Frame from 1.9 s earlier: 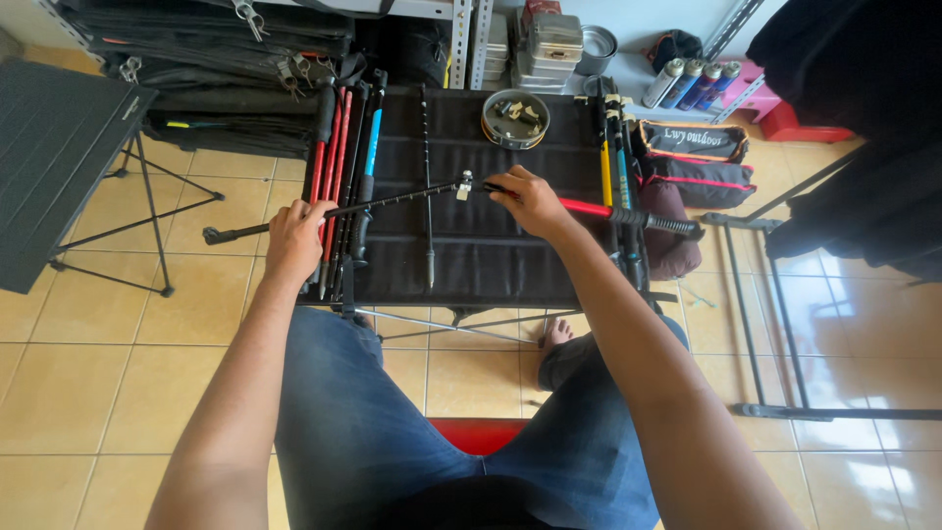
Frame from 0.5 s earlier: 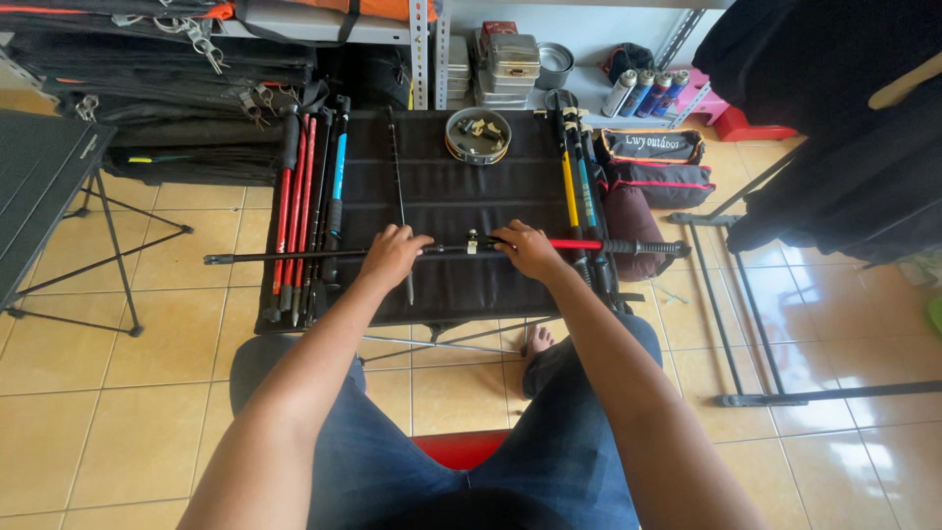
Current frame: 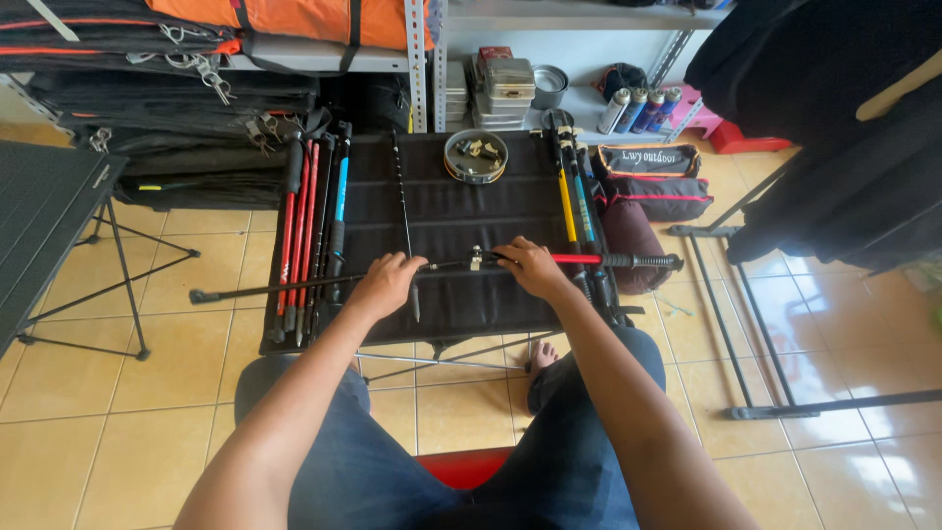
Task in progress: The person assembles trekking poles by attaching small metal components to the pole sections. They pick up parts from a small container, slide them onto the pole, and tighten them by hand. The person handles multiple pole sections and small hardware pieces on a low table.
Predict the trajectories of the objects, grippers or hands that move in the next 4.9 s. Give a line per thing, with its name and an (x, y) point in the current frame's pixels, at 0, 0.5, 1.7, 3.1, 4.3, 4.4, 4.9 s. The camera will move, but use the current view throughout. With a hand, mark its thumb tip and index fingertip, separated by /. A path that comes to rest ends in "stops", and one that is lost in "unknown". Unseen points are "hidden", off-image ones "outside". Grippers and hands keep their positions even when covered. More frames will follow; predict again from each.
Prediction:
black middle pole section with end clamp: (333, 280) (326, 267) (320, 271) (312, 269) (365, 259) (375, 257) (386, 262)
left hand: (412, 273)/(424, 265) (422, 267)/(423, 258) (416, 271)/(422, 262) (419, 274)/(421, 269) (347, 249)/(349, 232) (293, 242)/(282, 225) (321, 267)/(312, 251)
right hand: (496, 261)/(492, 251) (494, 264)/(489, 254) (489, 267)/(482, 256) (479, 275)/(472, 264) (487, 270)/(481, 258) stops

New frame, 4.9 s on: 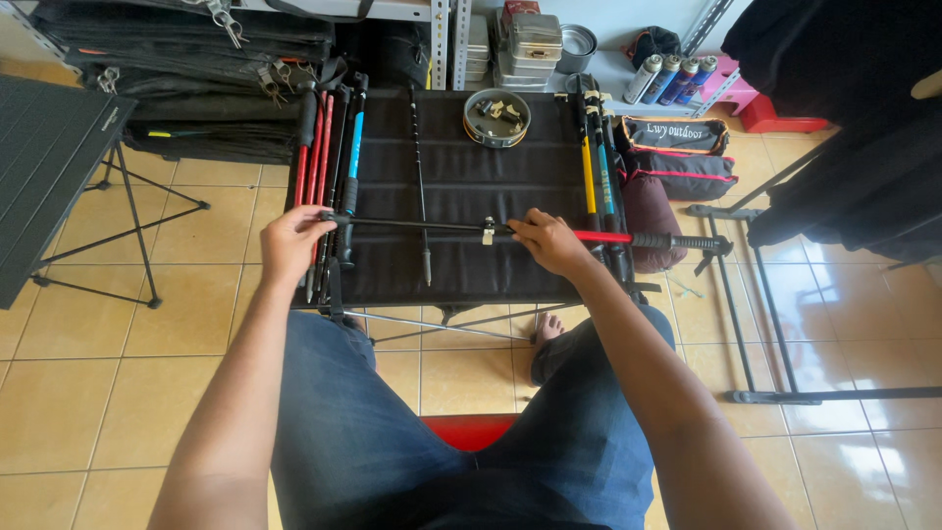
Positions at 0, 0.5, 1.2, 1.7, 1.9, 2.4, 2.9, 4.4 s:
red trekking pole with black grip: (603, 237) (566, 242) stops
black middle pole section with end clamp: (403, 224) (428, 230) (437, 241) stops
left hand: (338, 225)/(329, 208) (422, 236)/(417, 220) (454, 251)/(453, 233) (447, 246)/(452, 228) (459, 250)/(451, 226) (458, 247)/(449, 232) stops
right hand: (513, 236)/(507, 225) (478, 239)/(469, 226) (479, 247)/(473, 236) (473, 246)/(471, 234) (474, 244)/(470, 233) (457, 225)/(454, 223) (454, 217)/(452, 224) (456, 230)/(460, 234)

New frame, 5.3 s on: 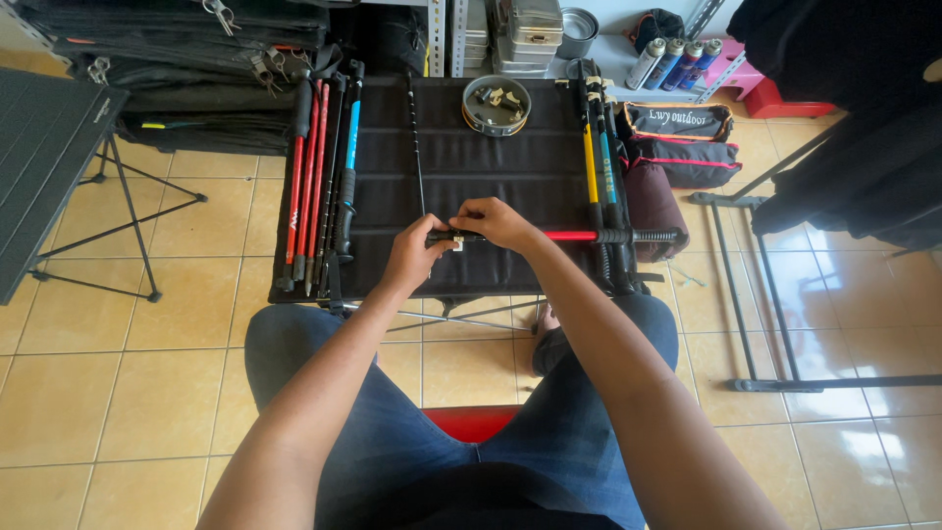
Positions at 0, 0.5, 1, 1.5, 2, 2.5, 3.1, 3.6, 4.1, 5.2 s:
left hand: (460, 246)/(448, 231) (453, 238)/(451, 224) (452, 238)/(452, 225) (452, 234)/(451, 223) (452, 234)/(451, 226) (451, 240)/(445, 225) (441, 242)/(443, 229) (442, 240)/(445, 228) (445, 241)/(447, 228) (452, 243)/(452, 225)
right hand: (453, 223)/(457, 227) (457, 261)/(455, 218) (455, 247)/(452, 220) (452, 228)/(450, 216) (455, 224)/(458, 221) (465, 246)/(463, 230) (459, 243)/(465, 237) (459, 242)/(454, 218) (465, 245)/(465, 222) (466, 241)/(461, 228)

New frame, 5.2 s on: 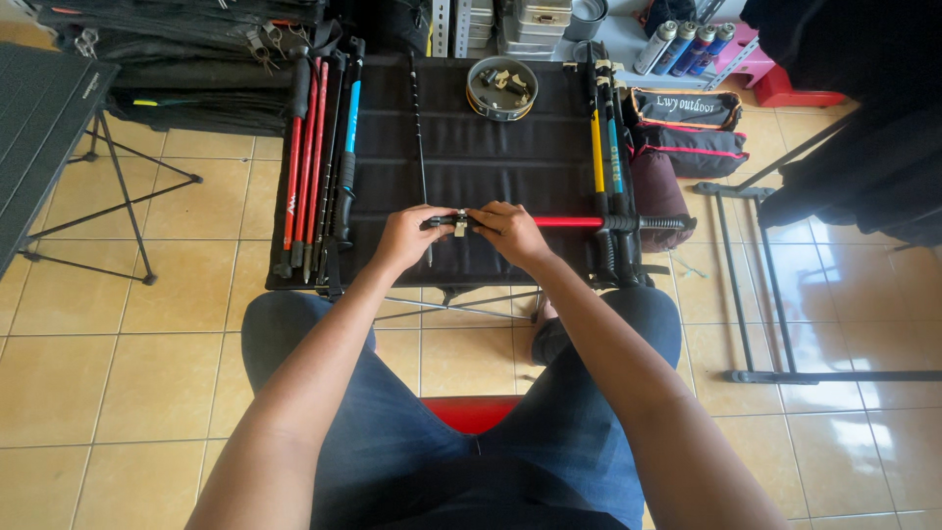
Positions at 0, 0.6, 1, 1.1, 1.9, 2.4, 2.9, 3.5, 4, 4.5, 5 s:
black middle pole section with end clamp: (440, 219) (439, 219) (440, 220) (439, 221) (439, 219) (439, 219) (442, 217) (448, 205) (459, 182) (450, 213) (451, 212)
thin black pole section with pointed tip: (422, 158) (422, 158) (422, 158) (422, 158) (422, 158) (422, 158) (422, 158) (421, 159) (424, 159) (407, 209) (431, 207)
left hand: (457, 228)/(457, 210) (453, 224)/(454, 208) (455, 227)/(457, 211) (456, 227)/(458, 211) (456, 223)/(456, 210) (460, 224)/(459, 211) (464, 227)/(459, 204) (430, 216)/(417, 199) (371, 216)/(376, 198) (352, 213)/(367, 202) (405, 213)/(412, 198)
right hand: (471, 227)/(466, 213) (457, 238)/(463, 209) (458, 246)/(462, 212) (458, 245)/(462, 213) (458, 240)/(462, 214) (459, 227)/(467, 218) (464, 229)/(468, 219) (467, 215)/(481, 211) (476, 201)/(491, 195) (467, 229)/(477, 215) (469, 227)/(483, 218)

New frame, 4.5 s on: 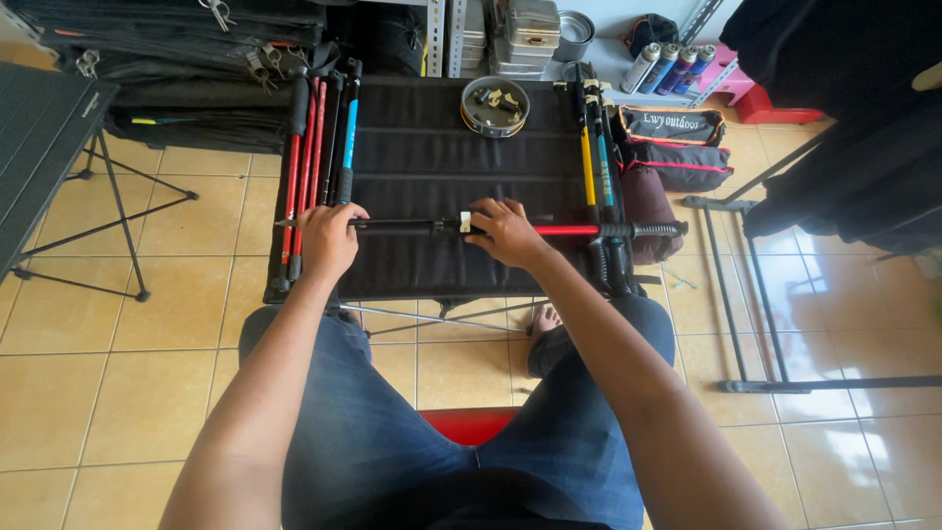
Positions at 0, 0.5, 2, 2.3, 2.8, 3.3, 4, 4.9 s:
red trekking pole with black grip: (570, 230) (571, 229) (612, 227) (610, 225) (603, 228) (607, 224) (574, 233) (602, 230)
black middle pole section with end clamp: (446, 225) (447, 224) (496, 206) (494, 206) (492, 203) (484, 220) (447, 230) (472, 225)
thin black pole section with pointed tip: (405, 222) (428, 220) (325, 213) (324, 213) (324, 211) (331, 216) (384, 233) (388, 225)
left hand: (350, 226)/(365, 216) (402, 226)/(409, 211) (348, 216)/(362, 208) (345, 216)/(362, 207) (344, 215)/(361, 209) (354, 221)/(368, 216) (431, 239)/(435, 229) (369, 230)/(369, 219)
right hand: (463, 240)/(473, 227) (465, 239)/(478, 230) (513, 221)/(526, 217) (510, 221)/(523, 216) (508, 219)/(521, 214) (501, 231)/(515, 226) (465, 243)/(476, 236) (491, 237)/(503, 230)

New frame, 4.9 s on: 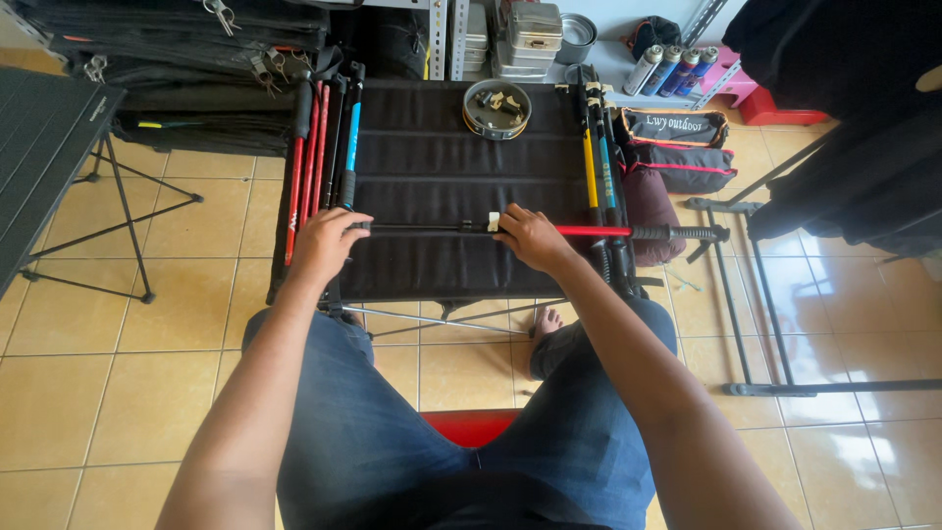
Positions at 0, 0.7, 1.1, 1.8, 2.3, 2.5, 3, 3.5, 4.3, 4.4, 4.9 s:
red trekking pole with black grip: (603, 231) (571, 236) (571, 236) (563, 235) (554, 228) (540, 228) stops
black middle pole section with end clamp: (474, 227) (443, 234) stops
thin black pole section with pointed tip: (390, 227) (409, 236) (417, 237) (422, 234) stops
left hand: (371, 232)/(371, 220) (428, 245)/(423, 231) (434, 247)/(428, 230) (432, 242)/(427, 227) stops
right hand: (493, 238)/(504, 231) (462, 246)/(474, 239) (461, 249)/(468, 232) (491, 185)/(495, 181) (508, 109)/(506, 109) (499, 118)/(495, 120) (488, 151)/(486, 143) (495, 145)/(495, 137) (501, 149)/(516, 149) (503, 151)/(516, 143) (514, 112)/(513, 120)

